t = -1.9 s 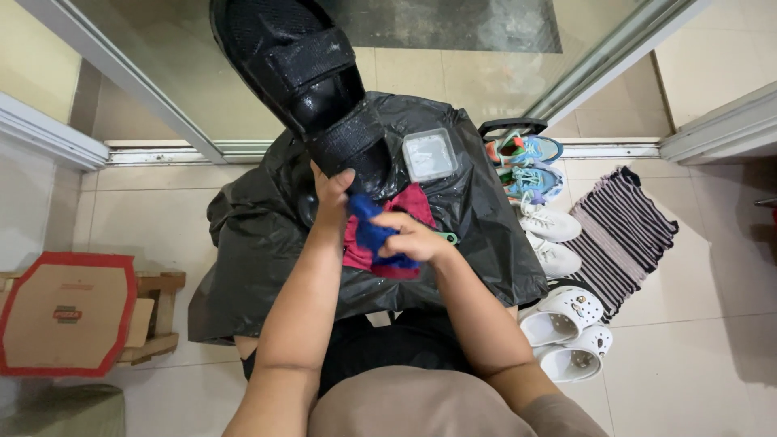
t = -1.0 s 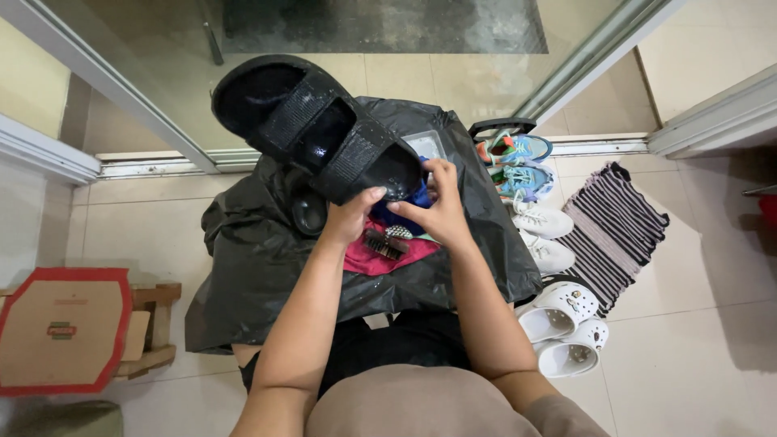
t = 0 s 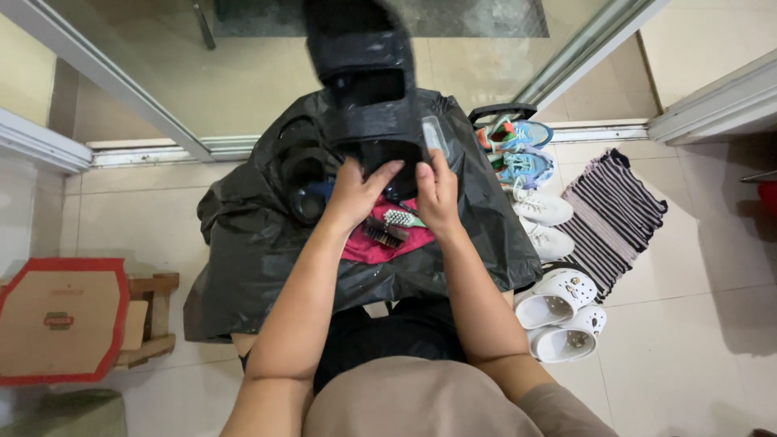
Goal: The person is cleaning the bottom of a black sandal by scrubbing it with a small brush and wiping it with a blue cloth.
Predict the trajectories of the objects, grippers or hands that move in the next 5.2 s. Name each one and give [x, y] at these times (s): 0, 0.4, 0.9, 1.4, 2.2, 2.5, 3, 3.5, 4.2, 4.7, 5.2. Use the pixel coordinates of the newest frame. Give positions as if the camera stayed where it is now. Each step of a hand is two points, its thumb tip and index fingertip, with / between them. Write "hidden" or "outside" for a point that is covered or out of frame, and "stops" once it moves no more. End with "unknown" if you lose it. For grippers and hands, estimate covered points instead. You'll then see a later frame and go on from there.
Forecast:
black two-strap sandal: [370, 95] [394, 85] [429, 79] [464, 81] [516, 76] [489, 79] [500, 86] [494, 84] [462, 84] [472, 80] [497, 91]
blue cloth with red patch: [325, 189] [381, 240] [370, 166] [393, 166] [380, 194] [402, 137] [415, 167] [382, 170] [414, 184] [385, 164] [415, 193]
left hand: [404, 157]/[390, 152] [407, 212]/[381, 150] [360, 147]/[324, 99] [404, 155]/[379, 157] [373, 167]/[364, 168] [391, 151]/[393, 132] [409, 196]/[416, 174] [382, 189]/[385, 154] [412, 210]/[410, 186] [389, 179]/[387, 160] [418, 211]/[416, 192]
right hand: [423, 163]/[416, 155] [437, 162]/[430, 149] [412, 160]/[418, 142] [418, 177]/[437, 147] [439, 150]/[454, 137] [424, 165]/[443, 145] [437, 161]/[460, 143] [439, 158]/[456, 143] [429, 167]/[448, 144] [424, 166]/[447, 147] [431, 166]/[456, 152]

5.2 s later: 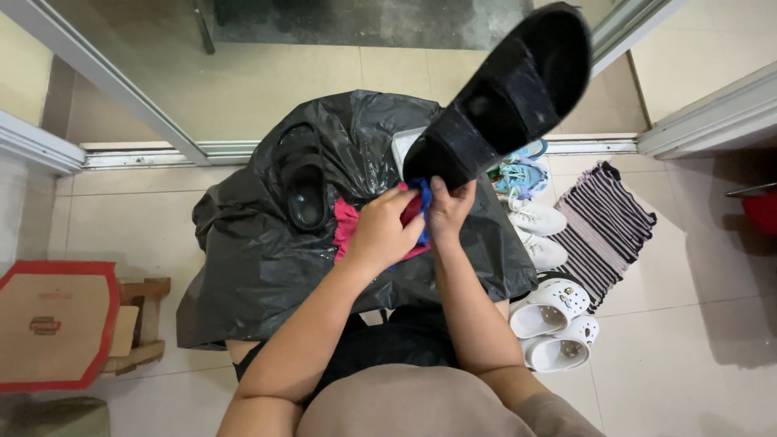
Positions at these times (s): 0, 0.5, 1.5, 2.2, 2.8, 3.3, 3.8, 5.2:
black two-strap sandal: [500, 103] [491, 102] [397, 114] [362, 118] [359, 120] [355, 134] [350, 141] [368, 109]
blue cloth with red patch: [419, 202] [397, 180] [355, 170] [413, 211] [405, 209] [433, 187] [460, 182] [373, 208]
left hand: [422, 220]/[420, 200] [403, 199]/[401, 175] [382, 177]/[366, 157] [368, 189]/[360, 170] [356, 190]/[350, 168] [348, 194]/[358, 194] [343, 195]/[363, 178] [372, 181]/[356, 150]
right hand: [434, 175]/[459, 162] [428, 179]/[457, 156] [404, 197]/[411, 177] [434, 185]/[436, 198] [403, 221]/[408, 215] [503, 163]/[492, 162] [473, 150]/[476, 153] [387, 216]/[378, 216]

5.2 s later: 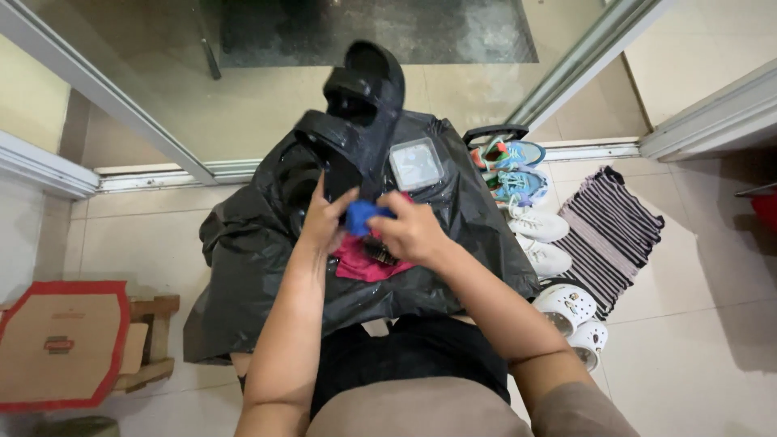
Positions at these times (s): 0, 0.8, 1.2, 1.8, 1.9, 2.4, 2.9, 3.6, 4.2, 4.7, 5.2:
black two-strap sandal: [357, 124] [354, 123] [341, 117] [336, 122] [328, 121] [328, 130] [302, 129] [321, 140] [319, 152] [333, 160] [341, 152]
blue cloth with red patch: [365, 218] [367, 201] [371, 236] [375, 194] [369, 217] [357, 202] [362, 214] [386, 223] [388, 201] [397, 185] [383, 192]
left hand: [364, 193]/[348, 164] [361, 196]/[338, 166] [362, 187]/[336, 158] [357, 191]/[327, 162] [351, 184]/[318, 159] [346, 189]/[317, 168] [336, 185]/[319, 174] [349, 241]/[337, 174] [366, 206]/[323, 164] [371, 215]/[328, 161] [380, 212]/[332, 156]
right hand: [379, 226]/[370, 225] [382, 205]/[378, 207] [387, 231]/[380, 235] [380, 214]/[381, 207] [373, 233]/[373, 226] [359, 221]/[364, 215] [357, 236]/[360, 227] [373, 215]/[380, 188] [401, 208]/[395, 209] [406, 187]/[392, 194] [397, 186]/[378, 198]

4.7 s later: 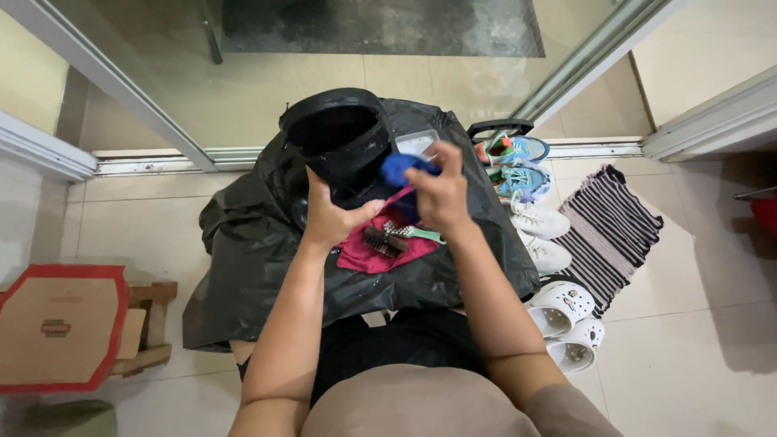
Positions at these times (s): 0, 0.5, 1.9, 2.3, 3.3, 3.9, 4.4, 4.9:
black two-strap sandal: [342, 146] [351, 138] [363, 132] [351, 129] [345, 143] [333, 152] [336, 160] [334, 167]
blue cloth with red patch: [407, 174] [393, 180] [427, 161] [412, 163] [420, 147] [447, 162] [439, 176] [434, 187]
left hand: [380, 204]/[338, 146] [388, 201]/[342, 142] [395, 189]/[344, 137] [383, 171]/[342, 128] [373, 201]/[343, 146] [344, 206]/[334, 171] [358, 201]/[353, 172] [357, 200]/[336, 172]
right hand: [416, 176]/[402, 182] [407, 175]/[388, 186] [436, 152]/[419, 159] [420, 165]/[401, 168] [429, 183]/[412, 137] [448, 184]/[454, 130] [443, 181]/[448, 138] [452, 170]/[454, 152]

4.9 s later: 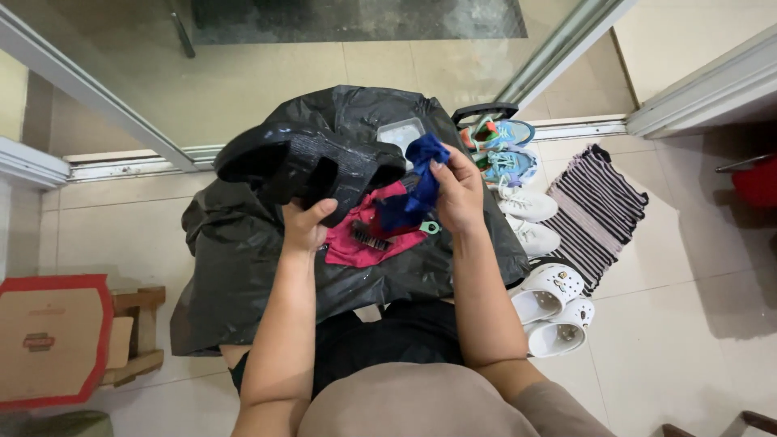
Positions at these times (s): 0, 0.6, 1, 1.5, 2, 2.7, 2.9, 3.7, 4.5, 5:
black two-strap sandal: [311, 166] [290, 168] [298, 167] [290, 166] [301, 162] [301, 157] [301, 161] [297, 156] [292, 159] [318, 183]
blue cloth with red patch: [415, 182] [430, 225] [439, 218] [427, 122] [418, 115] [408, 120] [406, 123] [424, 97] [412, 92] [407, 133]
left hand: [337, 199]/[314, 172] [317, 197]/[294, 172] [326, 199]/[299, 167] [315, 194]/[293, 168] [316, 194]/[298, 161] [316, 192]/[297, 159] [316, 192]/[298, 160] [311, 191]/[297, 159] [295, 186]/[294, 164] [335, 190]/[313, 177]
right hand: [433, 163]/[434, 144] [423, 220]/[438, 210] [431, 226]/[444, 224] [439, 91]/[428, 105] [414, 71]/[415, 75] [414, 50]/[410, 76] [412, 56]/[420, 72] [413, 74]/[420, 96] [414, 85]/[422, 63] [425, 112]/[417, 110]

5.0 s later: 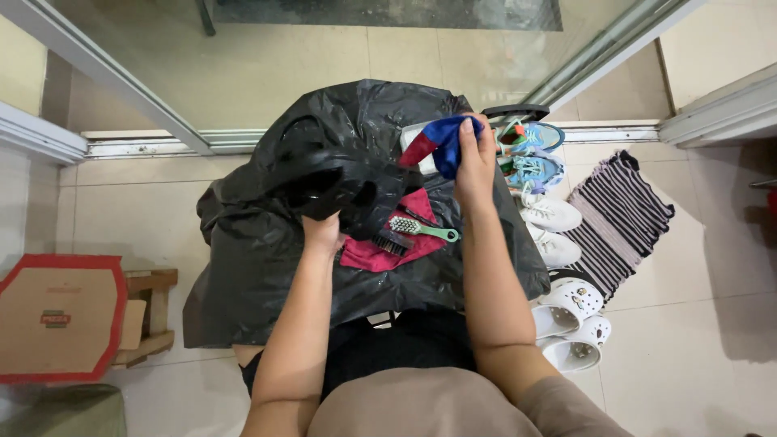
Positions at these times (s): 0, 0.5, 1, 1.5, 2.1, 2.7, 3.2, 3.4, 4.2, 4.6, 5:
black two-strap sandal: [340, 188] [360, 169] [371, 182] [346, 181] [323, 161] [337, 172] [325, 156] [325, 158] [345, 149] [318, 141] [356, 134]
blue cloth with red patch: [439, 144] [381, 172] [418, 165] [451, 180] [377, 198] [403, 188] [378, 221] [413, 188] [437, 213] [412, 233] [410, 226]
left hand: [357, 197]/[335, 182] [368, 198]/[348, 162] [371, 193]/[352, 164] [349, 179]/[330, 171] [342, 175]/[316, 164] [338, 179]/[311, 157] [330, 177]/[296, 153] [329, 171]/[296, 151] [318, 156]/[313, 143] [332, 187]/[359, 147] [358, 175]/[376, 164]
right hand: [461, 124]/[453, 120] [380, 183]/[371, 165] [426, 153]/[414, 165] [444, 169]/[459, 151] [382, 217]/[374, 208] [395, 211]/[383, 189] [377, 235]/[364, 219] [421, 184]/[410, 163] [440, 179]/[435, 188] [420, 203]/[418, 210] [410, 221]/[434, 202]

